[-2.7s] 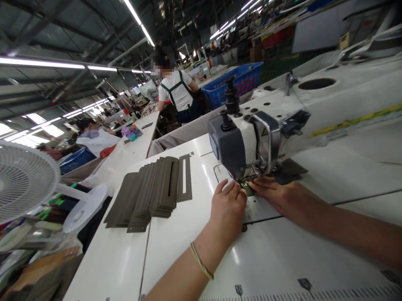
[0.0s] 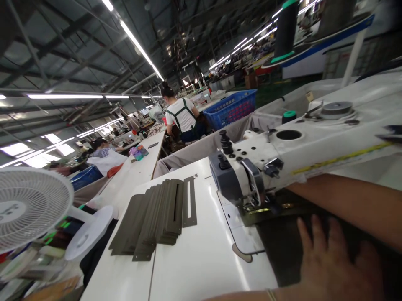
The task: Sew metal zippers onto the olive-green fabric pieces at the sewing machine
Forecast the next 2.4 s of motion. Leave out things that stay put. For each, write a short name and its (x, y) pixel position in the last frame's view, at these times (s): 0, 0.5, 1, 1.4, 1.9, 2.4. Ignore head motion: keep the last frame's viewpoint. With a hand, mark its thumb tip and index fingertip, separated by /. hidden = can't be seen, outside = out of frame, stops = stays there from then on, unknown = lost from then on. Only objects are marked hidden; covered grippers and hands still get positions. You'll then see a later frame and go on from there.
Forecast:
olive fabric panel with metal zipper: (295, 238) (309, 249) (315, 249) (316, 251) (305, 245) (305, 246)
left hand: (383, 283)/(375, 249) (246, 225)/(249, 222) (251, 222)/(255, 224) (251, 220)/(252, 222) (247, 216)/(250, 220) (249, 216)/(249, 221)

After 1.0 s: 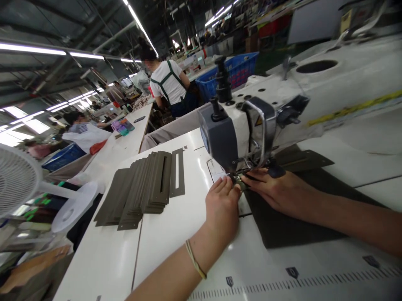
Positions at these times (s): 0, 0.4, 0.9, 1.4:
olive fabric panel with metal zipper: (301, 209) (301, 211) (290, 206) (290, 207)

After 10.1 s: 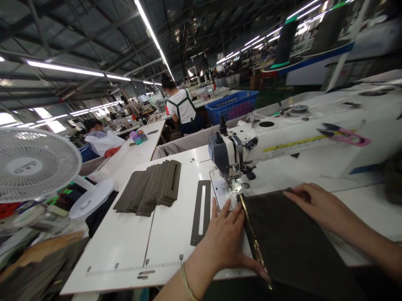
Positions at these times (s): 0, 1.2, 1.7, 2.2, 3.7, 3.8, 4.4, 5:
olive fabric panel with metal zipper: (292, 242) (290, 222) (284, 219) (287, 221) (281, 209) (286, 210) (283, 216) (283, 227)
olive slotted zipper facing strip: (202, 212) (202, 212) (206, 222) (225, 250) (236, 233) (235, 230) (233, 232) (249, 236)
left hand: (273, 276)/(251, 207) (272, 260)/(249, 196) (236, 288)/(214, 226) (211, 275)/(219, 239) (229, 208)/(241, 200) (227, 207)/(240, 199) (228, 207)/(241, 200) (241, 211)/(244, 205)
right hand: (287, 192)/(297, 199) (264, 217)/(251, 197) (257, 218)/(244, 200) (257, 212)/(244, 197) (246, 212)/(238, 196) (246, 212)/(238, 195) (248, 210)/(241, 193) (257, 215)/(241, 198)

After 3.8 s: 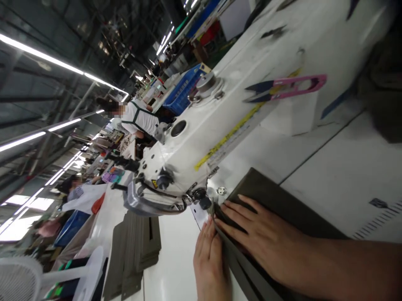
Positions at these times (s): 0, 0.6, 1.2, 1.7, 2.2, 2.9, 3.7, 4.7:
olive fabric panel with metal zipper: (276, 213) (277, 221) (282, 252) (280, 245) (260, 217) (256, 221) (262, 227) (265, 221)
olive slotted zipper facing strip: (239, 255) (242, 259) (246, 280) (245, 279) (231, 246) (228, 248) (232, 249) (237, 247)
left hand: (212, 245)/(221, 225) (213, 243)/(223, 224) (228, 244)/(229, 231) (224, 238)/(226, 228) (217, 223)/(220, 215) (215, 224)/(218, 214) (217, 222)/(219, 213) (217, 219)/(220, 212)
right hand: (234, 244)/(217, 223) (235, 240)/(219, 217) (248, 240)/(220, 230) (247, 238)/(219, 226) (241, 221)/(218, 212) (238, 221)/(214, 210) (239, 221)/(216, 211) (236, 219)/(213, 210)

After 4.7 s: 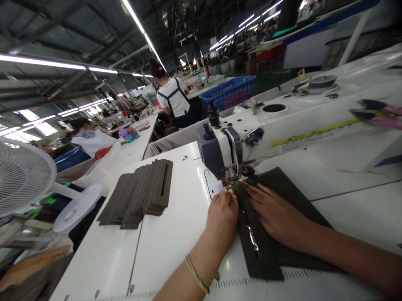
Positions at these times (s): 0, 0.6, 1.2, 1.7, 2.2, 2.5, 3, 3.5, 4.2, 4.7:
olive fabric panel with metal zipper: (286, 217) (280, 213) (289, 214) (288, 211) (279, 196) (274, 190) (269, 184) (264, 181) (269, 182) (268, 182)
olive slotted zipper facing strip: (251, 226) (245, 218) (246, 215) (248, 217) (246, 205) (242, 197) (238, 190) (238, 195) (242, 195) (245, 196)
left hand: (235, 201)/(238, 197) (228, 200)/(233, 199) (233, 215)/(240, 208) (237, 214)/(240, 210) (237, 206)/(240, 202) (232, 200)/(237, 200) (226, 200)/(233, 198) (231, 205)/(234, 202) (233, 208)/(238, 199) (236, 206)/(239, 198)
right hand: (254, 207)/(235, 193) (263, 249)/(250, 245) (271, 264)/(253, 259) (273, 265)/(254, 255) (260, 235)/(246, 233) (253, 219)/(243, 222) (247, 207)/(237, 211) (240, 190)/(233, 196) (242, 181)/(242, 183) (242, 179)/(246, 180)

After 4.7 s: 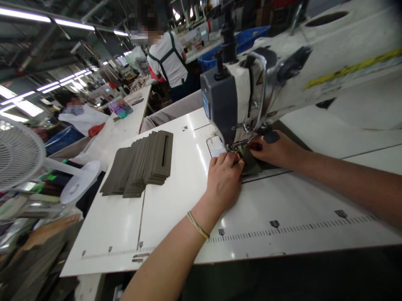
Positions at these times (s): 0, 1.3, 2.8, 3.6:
olive fabric panel with metal zipper: (276, 146) (282, 144) (275, 138) (274, 137)
olive slotted zipper facing strip: (249, 162) (246, 160) (238, 152) (236, 153)
left hand: (239, 172)/(243, 164) (238, 173)/(243, 173) (232, 163)/(235, 164) (231, 162)/(234, 162)
right hand: (247, 145)/(251, 147) (256, 170)/(245, 176) (247, 154)/(238, 160) (246, 154)/(238, 158)

